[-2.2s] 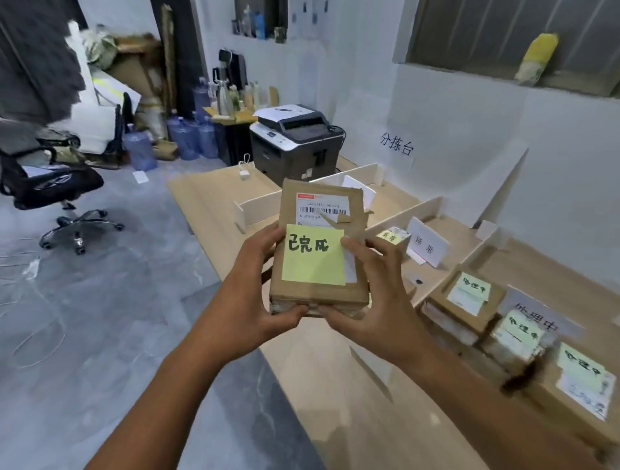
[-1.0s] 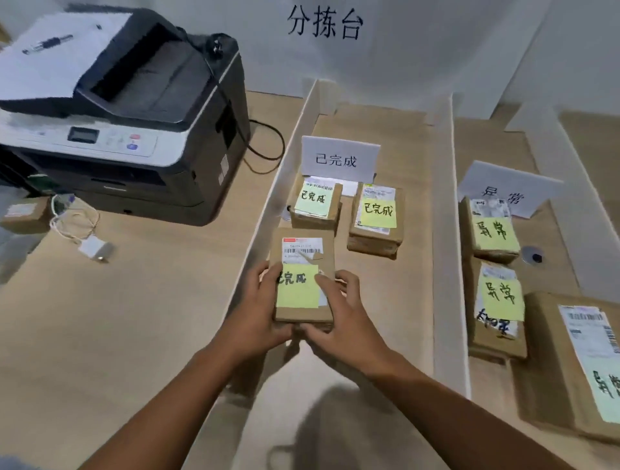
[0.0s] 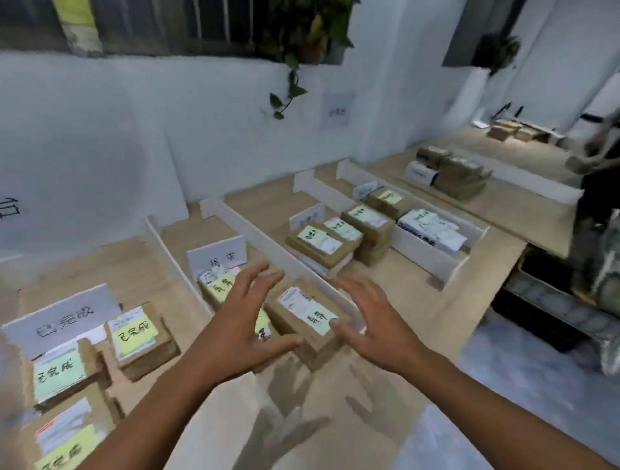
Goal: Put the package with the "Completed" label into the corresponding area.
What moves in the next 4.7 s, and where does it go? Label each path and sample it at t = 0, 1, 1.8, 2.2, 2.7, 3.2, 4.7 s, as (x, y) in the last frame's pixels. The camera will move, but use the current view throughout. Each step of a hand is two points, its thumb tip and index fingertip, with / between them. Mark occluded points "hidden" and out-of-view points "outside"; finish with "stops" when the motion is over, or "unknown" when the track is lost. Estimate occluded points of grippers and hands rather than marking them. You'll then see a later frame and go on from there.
cardboard box with green 已完成 note and 7786 label: (462, 171) (462, 171) (462, 171) (462, 171) (462, 165) (513, 139) (571, 320)
left hand: (304, 340)/(286, 268) (590, 222)/(568, 188) (571, 169)/(541, 153) (514, 162)/(490, 152) (471, 176)/(463, 163) (519, 160)/(515, 140) (571, 356)/outside
right hand: (331, 318)/(333, 277) outside (580, 176)/(574, 162) (511, 165)/(505, 154) (474, 176)/(469, 163) (525, 154)/(519, 141) (551, 343)/(543, 314)

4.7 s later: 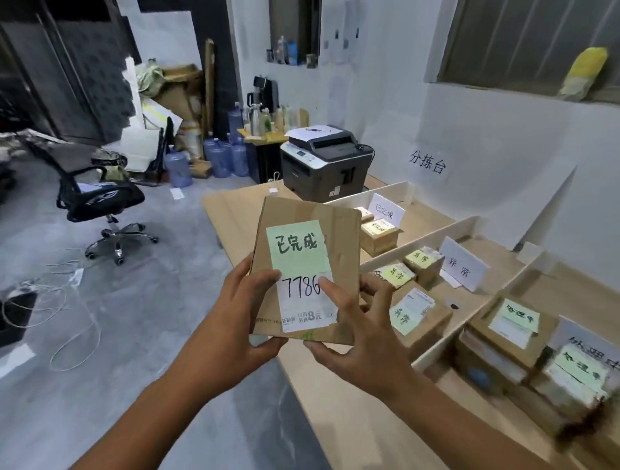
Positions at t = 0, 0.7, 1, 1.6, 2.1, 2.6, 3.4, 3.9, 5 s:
cardboard box with green 已完成 note and 7786 label: (306, 269) (303, 213) (336, 233) (338, 245) stops
left hand: (290, 340)/(282, 273) (275, 226)/(283, 194) (311, 240)/(324, 219) (320, 247)/(334, 230) (360, 241)/(417, 216) unknown
right hand: (308, 341)/(322, 279) (282, 232)/(300, 205) (318, 242)/(336, 223) (328, 248)/(346, 234) (375, 268)/(432, 257) unknown

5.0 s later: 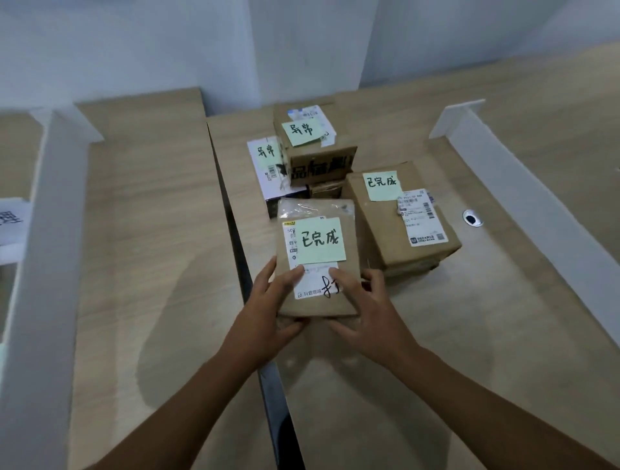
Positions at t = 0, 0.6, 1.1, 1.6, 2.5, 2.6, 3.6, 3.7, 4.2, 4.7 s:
taped cardboard box with green 已完成 note and scribbled label: (317, 257) hidden hidden hidden hidden hidden outside outside stops

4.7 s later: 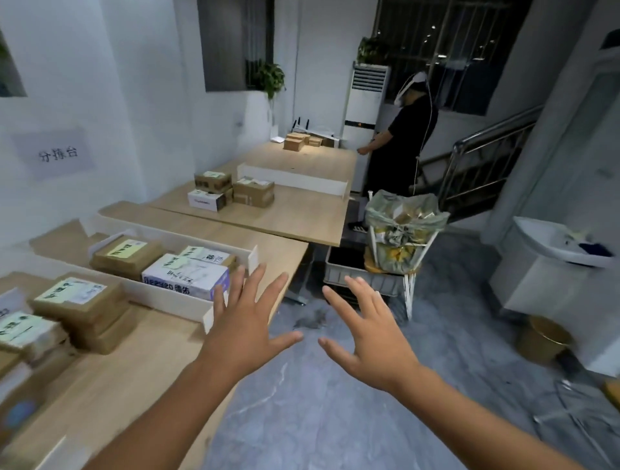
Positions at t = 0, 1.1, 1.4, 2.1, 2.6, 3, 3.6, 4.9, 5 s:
large cardboard box with green 已完成 note and printed shipping label: (254, 192) (254, 192) (254, 192) (253, 186) (276, 168) (282, 154) (243, 224) hidden hidden
left hand: (302, 332)/(282, 270) (314, 193)/(299, 183) (297, 184)/(281, 179) (268, 192)/(252, 184) (284, 179)/(271, 165) (296, 173)/(278, 152) (281, 252)/(238, 229) unknown
right hand: (321, 334)/(328, 285) (331, 190)/(330, 180) (313, 186)/(308, 176) (270, 192)/(260, 182) (290, 178)/(281, 165) (300, 171)/(288, 151) (277, 243)/(243, 215) unknown

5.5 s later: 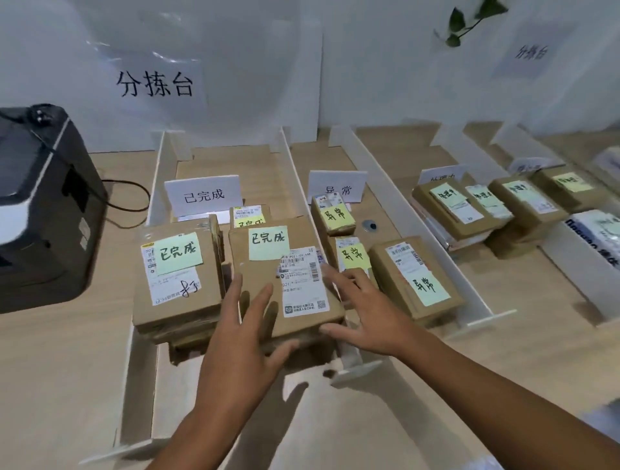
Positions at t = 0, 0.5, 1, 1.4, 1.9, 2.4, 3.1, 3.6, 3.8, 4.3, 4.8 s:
left hand: (297, 343)/(272, 282) outside/(597, 257) outside outside outside outside outside outside outside outside outside
right hand: (322, 326)/(327, 262) outside outside outside outside outside outside outside outside outside outside

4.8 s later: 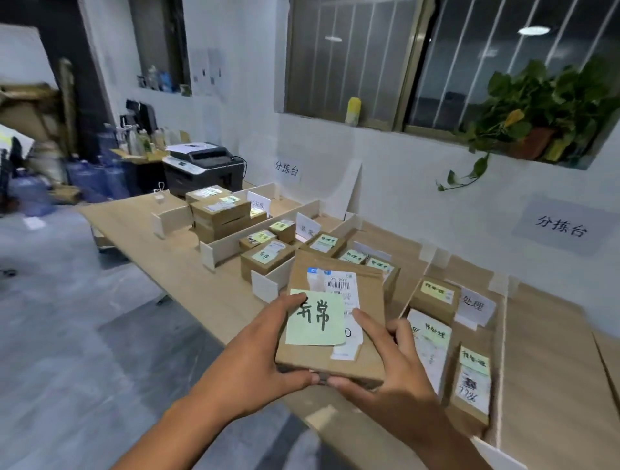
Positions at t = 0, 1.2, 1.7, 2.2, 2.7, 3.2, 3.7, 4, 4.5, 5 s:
cardboard box with green 异常 note: (332, 315) (259, 215) (256, 214) (236, 193) hidden hidden hidden hidden hidden hidden
left hand: (321, 381)/(306, 295) (247, 237)/(255, 216) (251, 237)/(261, 217) (294, 227)/(321, 206) (461, 391)/(506, 352) outside outside outside outside outside
right hand: (330, 384)/(352, 312) (251, 235)/(271, 220) (253, 236)/(276, 223) (304, 245)/(338, 234) (485, 452)/(591, 465) outside outside outside outside outside

